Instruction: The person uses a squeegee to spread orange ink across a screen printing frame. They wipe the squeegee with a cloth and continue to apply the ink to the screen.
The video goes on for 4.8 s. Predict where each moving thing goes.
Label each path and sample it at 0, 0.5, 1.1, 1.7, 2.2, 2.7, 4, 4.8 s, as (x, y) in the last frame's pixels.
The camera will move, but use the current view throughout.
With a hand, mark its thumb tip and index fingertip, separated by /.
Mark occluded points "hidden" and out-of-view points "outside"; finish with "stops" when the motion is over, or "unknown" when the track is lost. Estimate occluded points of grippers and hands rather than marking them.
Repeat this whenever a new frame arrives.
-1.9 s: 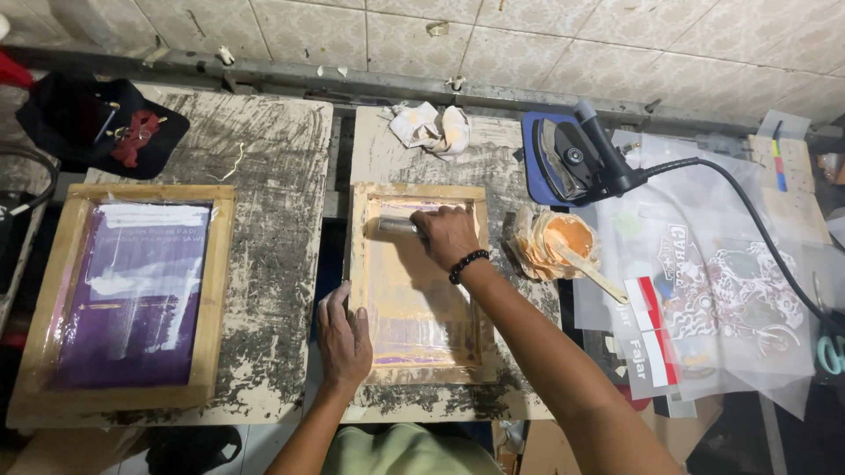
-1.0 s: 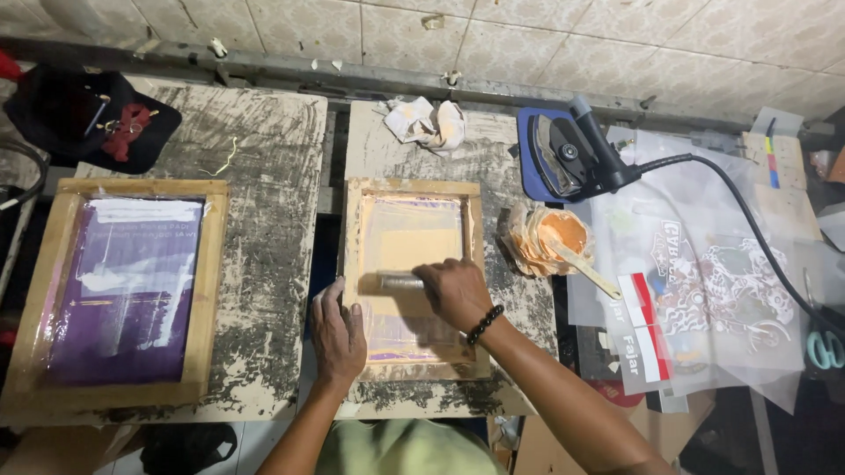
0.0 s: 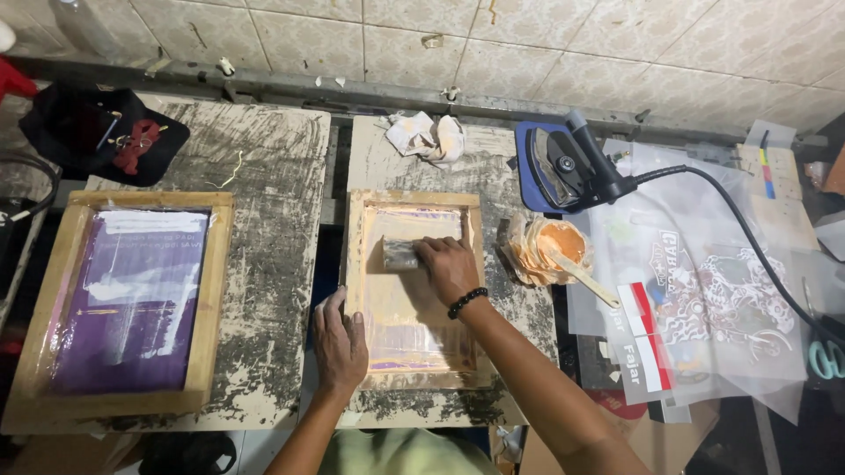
metal-handled squeegee: (422, 255) (420, 227) (417, 303) (428, 248) (420, 244) (425, 270) (426, 312) (415, 216)
right hand: (423, 263)/(416, 246) (429, 229)/(424, 231) (428, 309)/(424, 301) (438, 244)/(431, 245) (421, 241)/(421, 234) (428, 267)/(425, 267) (432, 307)/(426, 304) (418, 222)/(420, 216)

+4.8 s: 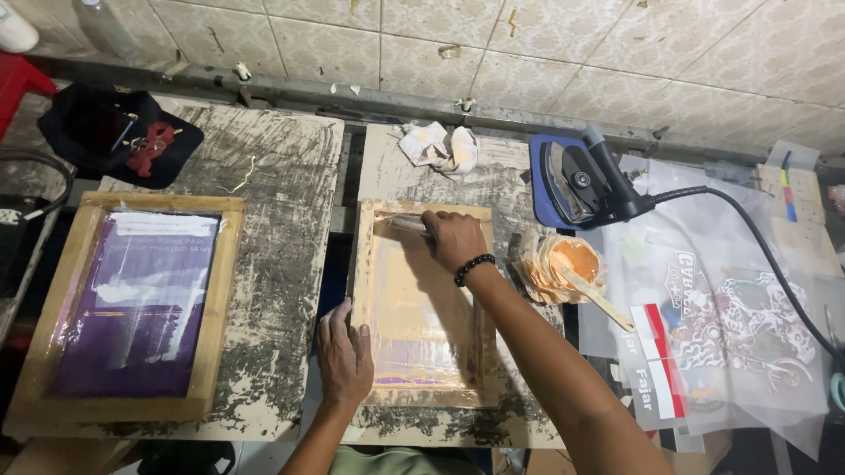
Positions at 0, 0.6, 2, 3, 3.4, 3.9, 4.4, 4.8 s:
metal-handled squeegee: (425, 227) (427, 327) (431, 249) (430, 288) (413, 264) (434, 321) (421, 331) (424, 288)
right hand: (428, 233)/(430, 227) (427, 330)/(432, 324) (437, 253)/(437, 248) (440, 280)/(432, 282) (422, 275)/(423, 265) (443, 338)/(442, 321) (417, 347)/(414, 321) (425, 295)/(417, 271)

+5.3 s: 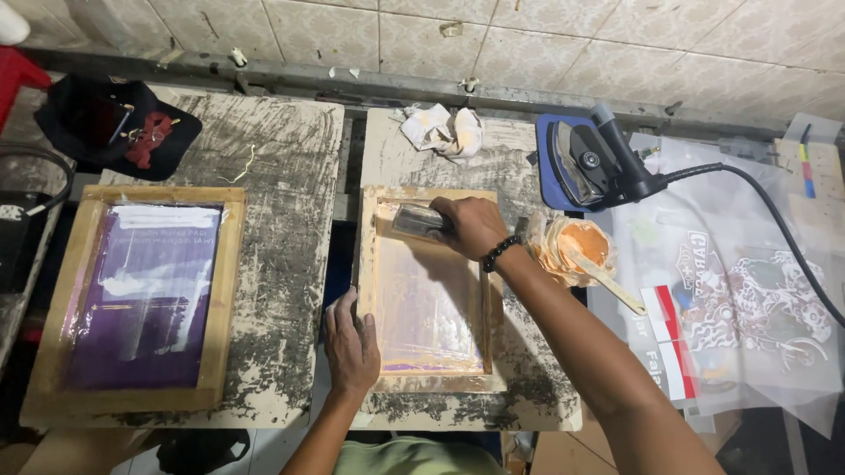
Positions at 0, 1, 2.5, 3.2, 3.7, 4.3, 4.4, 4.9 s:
metal-handled squeegee: (430, 226) (436, 215) (475, 298) (478, 301) (504, 300) (509, 300) (508, 300) (498, 292)
left hand: (365, 315)/(353, 290) (366, 313)/(355, 288) (428, 404)/(451, 346) (389, 329)/(441, 294) (407, 299)/(436, 251) (425, 289)/(432, 242) (424, 290)/(429, 240) (411, 311)/(416, 298)
right hand: (440, 231)/(431, 209) (441, 216)/(437, 211) (479, 287)/(486, 289) (485, 287)/(489, 287) (509, 290)/(512, 285) (514, 285)/(512, 278) (514, 285)/(512, 277) (506, 279)/(503, 282)

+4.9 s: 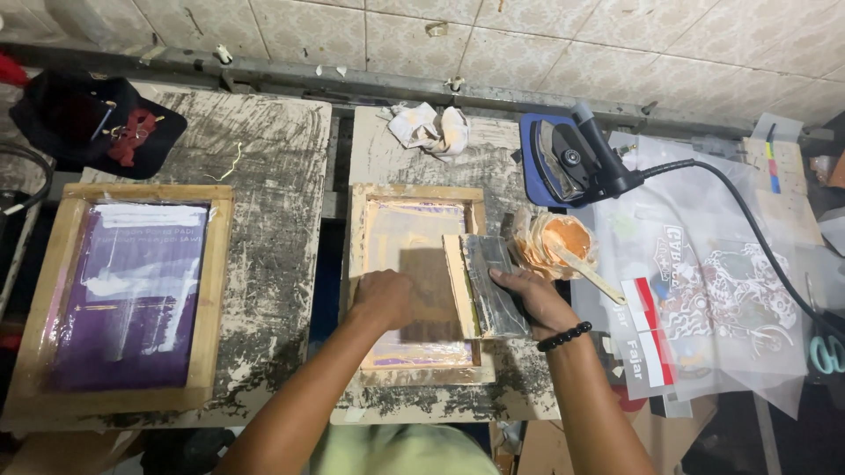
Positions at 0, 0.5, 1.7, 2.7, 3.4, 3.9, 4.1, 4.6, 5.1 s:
metal-handled squeegee: (486, 286) (481, 294) (478, 302) (513, 304) (497, 303) (481, 297) (478, 304) (475, 311) (473, 313)
left hand: (401, 307)/(406, 294) (418, 358)/(463, 308) (387, 303)/(441, 251) (460, 301)/(437, 261) (434, 332)/(441, 293) (388, 315)/(389, 275) (391, 355)/(407, 315) (397, 378)/(434, 337) (388, 373)/(433, 331)
right hand: (493, 273)/(491, 277) (484, 281)/(470, 288) (474, 286)/(469, 302) (508, 290)/(496, 286) (503, 300)/(467, 306) (482, 310)/(493, 285) (490, 326)/(479, 292) (502, 337)/(482, 310) (501, 339)/(474, 305)

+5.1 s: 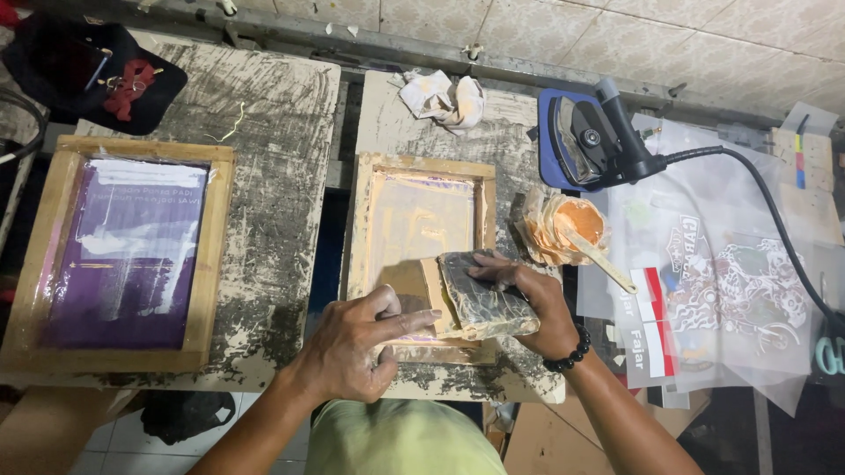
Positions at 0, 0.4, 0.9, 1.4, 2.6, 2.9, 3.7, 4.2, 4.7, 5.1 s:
metal-handled squeegee: (479, 294) (480, 296) (487, 300) (525, 308) (485, 220) (431, 200) (429, 247) (429, 228) (434, 246) (430, 200)
left hand: (388, 350)/(436, 310) (377, 329)/(431, 292) (384, 296)/(431, 260) (395, 266)/(402, 202) (386, 299)/(394, 263) (392, 307)/(386, 266) (391, 304)/(375, 262) stops
right hand: (506, 323)/(481, 286) (476, 313)/(494, 299) (484, 314)/(503, 302) (527, 332)/(539, 301) (475, 236)/(491, 231) (439, 215)/(434, 203) (432, 266)/(414, 232) (431, 233)/(416, 215) (431, 260)/(420, 234) (442, 200)/(427, 192)

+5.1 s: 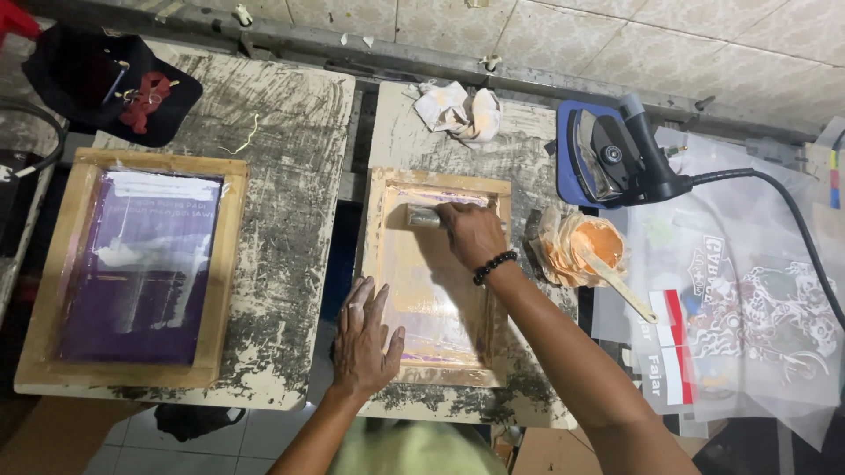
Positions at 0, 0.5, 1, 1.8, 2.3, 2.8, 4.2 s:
metal-handled squeegee: (442, 218) (445, 240) (448, 215) (447, 254) (440, 203) (434, 291) (433, 305)
right hand: (455, 217)/(440, 209) (449, 247)/(436, 234) (458, 216)/(444, 209) (440, 266)/(431, 242) (452, 203)/(439, 198) (443, 293)/(436, 289) (440, 307)/(434, 307)

